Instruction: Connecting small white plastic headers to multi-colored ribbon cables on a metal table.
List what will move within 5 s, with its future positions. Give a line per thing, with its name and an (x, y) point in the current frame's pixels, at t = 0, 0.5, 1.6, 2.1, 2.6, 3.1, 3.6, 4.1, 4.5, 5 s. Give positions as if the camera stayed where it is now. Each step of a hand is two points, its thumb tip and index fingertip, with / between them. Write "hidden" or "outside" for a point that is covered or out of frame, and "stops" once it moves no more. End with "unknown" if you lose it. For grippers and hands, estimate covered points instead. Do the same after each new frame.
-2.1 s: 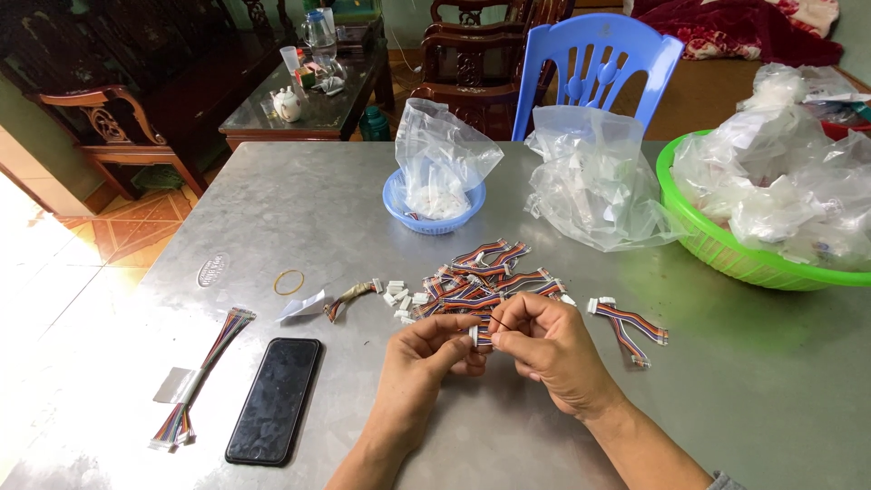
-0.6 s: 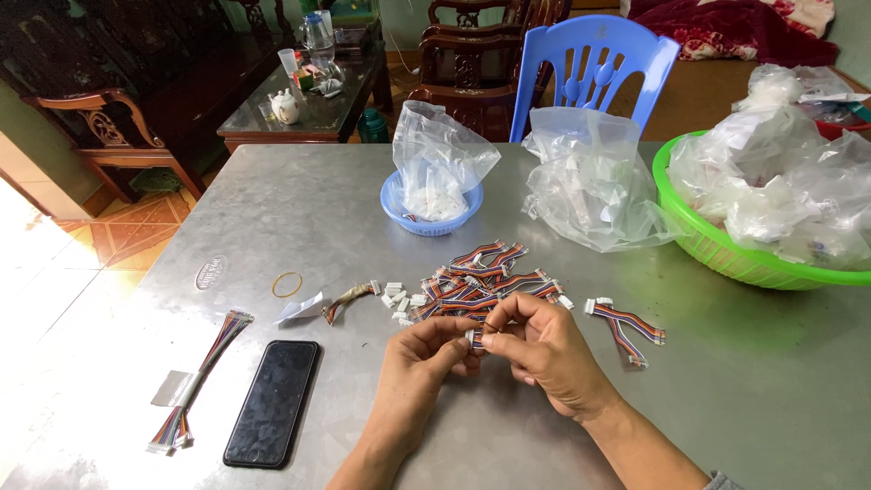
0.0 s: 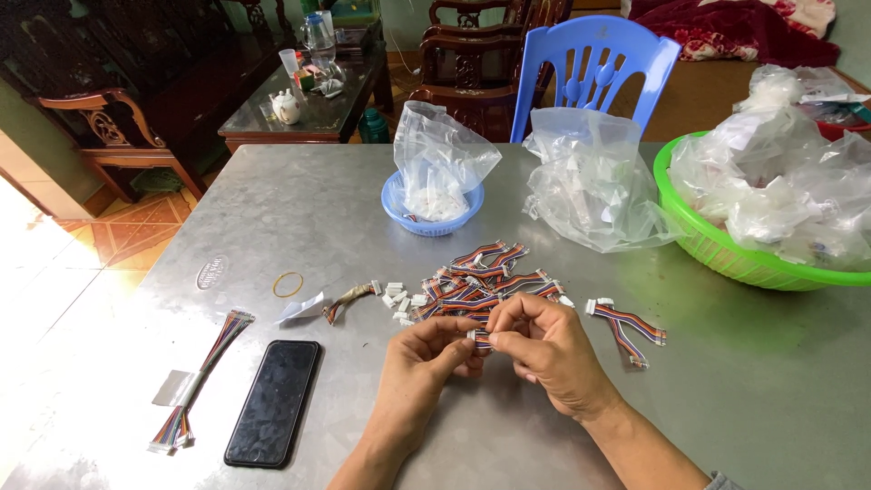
multi-colored ribbon cable with white header: (483, 339) (483, 338) (496, 335) (603, 306) (630, 317) stops
multi-colored ribbon cable: (538, 290) (538, 290) (538, 290) (538, 290) (528, 309) (571, 296) (506, 324) (517, 299) (495, 319) (497, 316)
left hand: (473, 342)/(477, 327) (469, 340)/(477, 325) (468, 338)/(474, 323) (417, 343)/(431, 315) (446, 354)/(450, 339) (441, 346)/(456, 339) (459, 354)/(474, 355) (465, 350)/(475, 348) (487, 353)/(490, 353) (481, 340)/(486, 350)
right hand: (491, 340)/(501, 342) (493, 341)/(504, 346) (480, 338)/(489, 347) (597, 294)/(613, 314) (530, 318)/(527, 302) (572, 294)/(576, 302) (510, 337)/(517, 342) (526, 300)/(511, 299) (488, 314)/(490, 313) (472, 335)/(482, 343)

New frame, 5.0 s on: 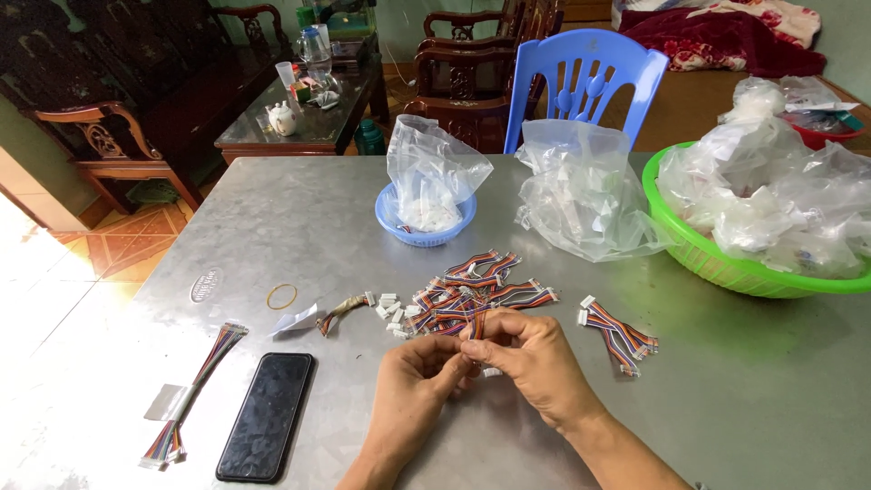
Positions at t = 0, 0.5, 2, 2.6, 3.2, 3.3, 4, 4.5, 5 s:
multi-colored ribbon cable: (478, 331) (480, 342) (497, 348) (493, 329) (489, 334) stops
small white plastic header: (493, 372) (493, 372) hidden (452, 342) (450, 333) (451, 335) (459, 342) (454, 341) (465, 345)
left hand: (472, 351)/(477, 361) (473, 369)/(470, 384) (490, 386)/(490, 385) (447, 344)/(464, 328) (448, 337)/(458, 322) (450, 334)/(457, 327) (458, 344)/(462, 330) (460, 352)/(460, 333) (463, 344)/(460, 343)
right hand: (463, 346)/(473, 354) (473, 336)/(482, 338) (477, 328)/(488, 331) (484, 337)/(496, 338) (476, 348)/(490, 347) (477, 349)/(484, 346) (472, 354)/(482, 355) (469, 352)/(477, 349) (473, 347)/(481, 345)

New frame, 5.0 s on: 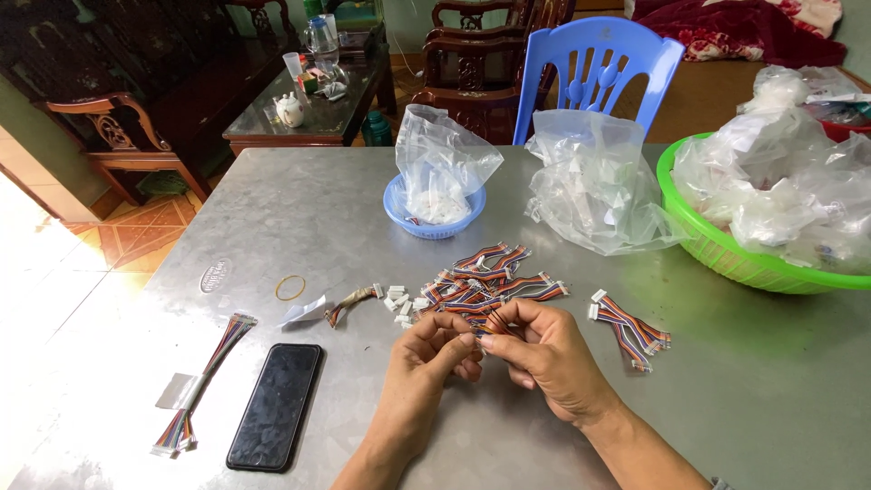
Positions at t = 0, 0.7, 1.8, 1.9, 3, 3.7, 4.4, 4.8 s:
left hand: (472, 336)/(470, 335) (472, 345)/(479, 320) (477, 345)/(477, 327) (477, 344)/(478, 324) (469, 342)/(478, 319) (472, 336)/(474, 329) (470, 342)/(478, 321) (471, 342)/(478, 321)

